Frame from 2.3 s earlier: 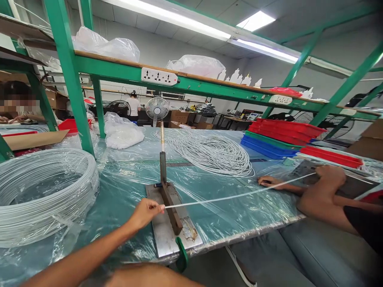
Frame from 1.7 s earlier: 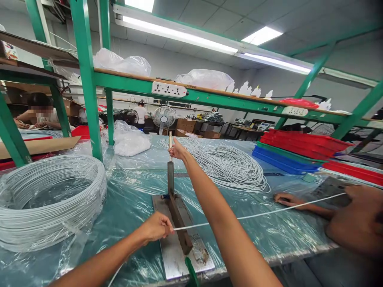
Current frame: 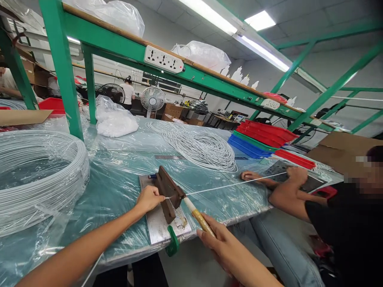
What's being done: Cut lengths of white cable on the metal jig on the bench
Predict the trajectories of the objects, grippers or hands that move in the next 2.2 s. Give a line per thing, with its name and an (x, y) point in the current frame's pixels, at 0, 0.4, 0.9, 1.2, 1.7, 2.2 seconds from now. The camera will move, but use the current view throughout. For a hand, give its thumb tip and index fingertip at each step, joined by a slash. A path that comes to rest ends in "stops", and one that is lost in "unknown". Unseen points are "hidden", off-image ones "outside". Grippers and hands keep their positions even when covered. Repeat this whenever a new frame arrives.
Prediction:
metal cutter lever with handle: (188, 203) (188, 204) (189, 204) (187, 202) (170, 142) (160, 141)
long white cable: (166, 199) (166, 198) (167, 198) (164, 195) (142, 210) (142, 194)
left hand: (165, 197)/(157, 200) (166, 197)/(157, 200) (166, 198)/(156, 199) (167, 193)/(156, 197) (161, 199)/(154, 205) (154, 175)/(151, 181)
right hand: (196, 225)/(190, 213) (198, 227)/(190, 213) (196, 230)/(191, 216) (198, 231)/(195, 210) (185, 111)/(173, 123) (163, 136)/(160, 135)

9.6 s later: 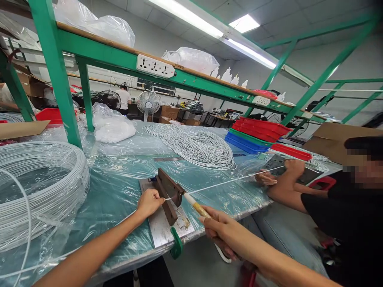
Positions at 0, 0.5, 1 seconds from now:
long white cable: (166, 200) (166, 200) (161, 192)
right hand: (197, 219)/(194, 216) (199, 223)/(193, 210) (206, 220)/(194, 201)

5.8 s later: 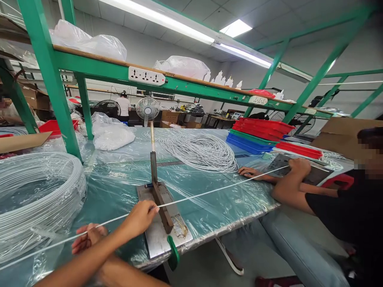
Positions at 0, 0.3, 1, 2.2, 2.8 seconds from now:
metal cutter lever with handle: (153, 150) (153, 150) (154, 149) (182, 208) (184, 214)
long white cable: (160, 206) (162, 209) (160, 206) (163, 205) (123, 219)
left hand: (158, 209)/(158, 215) (159, 207)/(158, 217) (154, 207)/(158, 210) (161, 205)/(155, 209) (162, 202)/(152, 207)

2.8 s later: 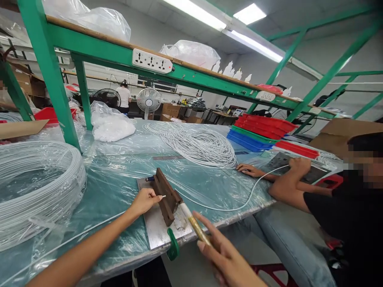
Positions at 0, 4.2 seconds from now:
metal cutter lever with handle: (186, 210) (154, 143)
long white cable: (123, 213) (198, 206)
right hand: (196, 242)/(190, 217) (223, 164)/(227, 176)

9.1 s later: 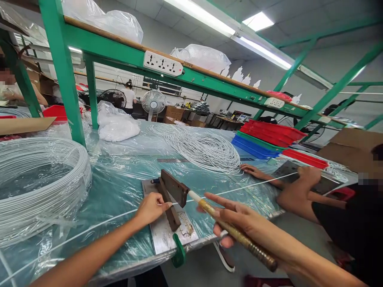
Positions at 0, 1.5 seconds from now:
metal cutter lever with handle: (194, 196) (194, 214)
long white cable: (172, 205) (130, 211)
right hand: (211, 211)/(205, 195) (206, 239)/(199, 215)

